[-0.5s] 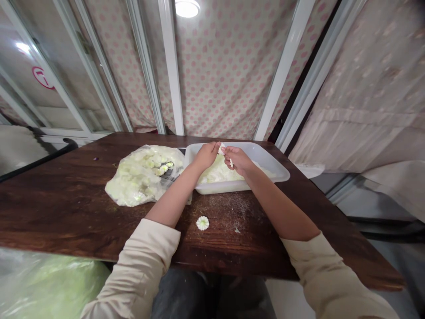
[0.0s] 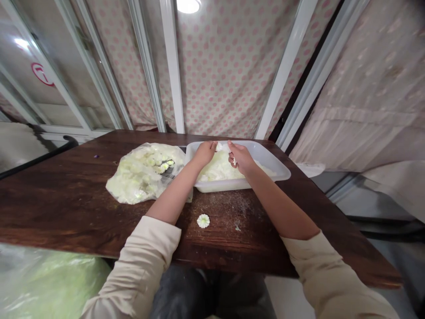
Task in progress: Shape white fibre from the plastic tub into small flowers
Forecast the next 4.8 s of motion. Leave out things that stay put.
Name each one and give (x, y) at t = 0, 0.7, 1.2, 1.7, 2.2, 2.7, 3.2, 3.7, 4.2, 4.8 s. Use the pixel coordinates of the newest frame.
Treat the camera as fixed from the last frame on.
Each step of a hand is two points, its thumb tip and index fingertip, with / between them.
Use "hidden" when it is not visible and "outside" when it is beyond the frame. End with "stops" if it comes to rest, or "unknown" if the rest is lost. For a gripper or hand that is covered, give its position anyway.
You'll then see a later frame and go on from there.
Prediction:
left hand: (217, 142)/(216, 152) (222, 144)/(219, 154) (219, 142)/(214, 151) (220, 145)/(214, 152) (223, 144)/(216, 151) (225, 143)/(213, 149) (214, 135)/(217, 149) (228, 145)/(221, 152) (222, 145)/(216, 150) (233, 158)/(227, 157)
right hand: (227, 139)/(231, 151) (222, 146)/(229, 154) (226, 143)/(231, 149) (222, 147)/(227, 150) (223, 144)/(223, 149) (221, 146)/(222, 149) (225, 143)/(229, 150) (224, 141)/(227, 150) (226, 141)/(229, 149) (239, 137)/(235, 145)

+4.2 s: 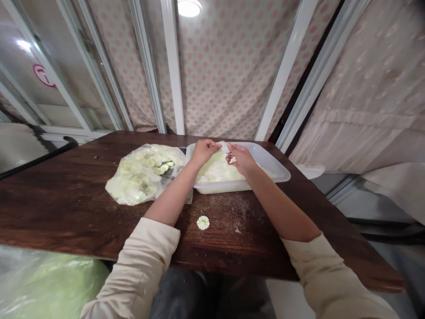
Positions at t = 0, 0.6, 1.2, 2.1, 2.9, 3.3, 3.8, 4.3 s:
white fibre flower stack: (232, 159) (231, 155) (228, 148) (224, 147) (227, 146) (224, 147) (224, 146) (225, 151)
left hand: (222, 146)/(217, 150) (233, 159)/(228, 158) (228, 149)/(224, 153) (225, 150)/(221, 150) (231, 144)/(224, 154) (229, 143)/(224, 153) (227, 141)/(220, 155) (232, 148)/(227, 158)
right hand: (226, 142)/(230, 150) (240, 138)/(235, 146) (229, 139)/(227, 149) (227, 144)/(230, 154) (230, 138)/(228, 148) (226, 140)/(227, 149) (225, 141)/(224, 147) (227, 145)/(228, 151)

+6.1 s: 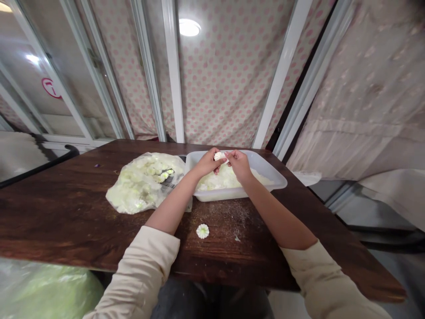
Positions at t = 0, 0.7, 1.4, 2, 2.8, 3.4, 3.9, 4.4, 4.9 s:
left hand: (228, 159)/(222, 156) (224, 151)/(222, 160) (228, 158)/(224, 163) (226, 153)/(224, 162) (222, 155)/(222, 157) (217, 153)/(220, 155) (224, 154)/(225, 157) stops

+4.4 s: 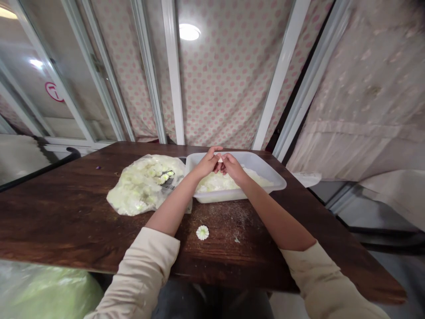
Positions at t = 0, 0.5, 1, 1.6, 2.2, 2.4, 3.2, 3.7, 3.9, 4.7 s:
left hand: (221, 154)/(225, 152) (222, 154)/(219, 159) (214, 148)/(215, 155) (218, 148)/(216, 157) (223, 154)/(222, 162) (220, 150)/(215, 163) (222, 157)/(220, 164) (226, 159)/(223, 164) (223, 158)/(222, 161) (222, 156)/(219, 163)

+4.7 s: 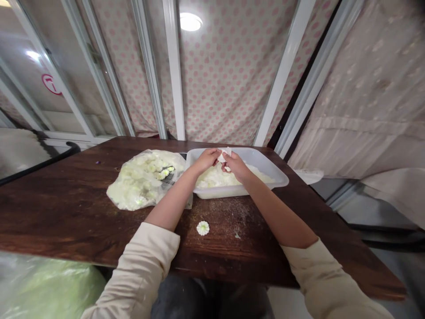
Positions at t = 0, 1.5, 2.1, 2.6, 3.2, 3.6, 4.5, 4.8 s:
right hand: (221, 151)/(220, 155) (226, 148)/(226, 159) (230, 146)/(233, 157) (233, 145)/(235, 158) (232, 146)/(234, 158) (231, 145)/(233, 158) (228, 147)/(230, 159) (225, 148)/(225, 159)

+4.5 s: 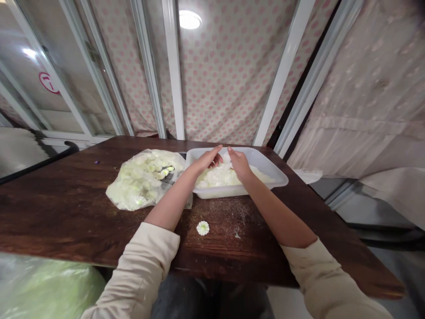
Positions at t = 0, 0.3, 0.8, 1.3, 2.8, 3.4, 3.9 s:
small white fibre flower piece: (231, 165) (230, 165) (231, 165) (230, 159) (223, 148) (224, 148) (223, 151)
left hand: (222, 145)/(221, 162) (229, 156)/(223, 161) (225, 152)/(218, 164) (233, 165)/(229, 159) (225, 148)/(222, 152) (224, 147)/(222, 150) (227, 149)/(223, 155)
right hand: (228, 146)/(231, 159) (225, 147)/(225, 159) (230, 146)/(224, 153) (235, 142)/(224, 143) (224, 148)/(227, 153) stops

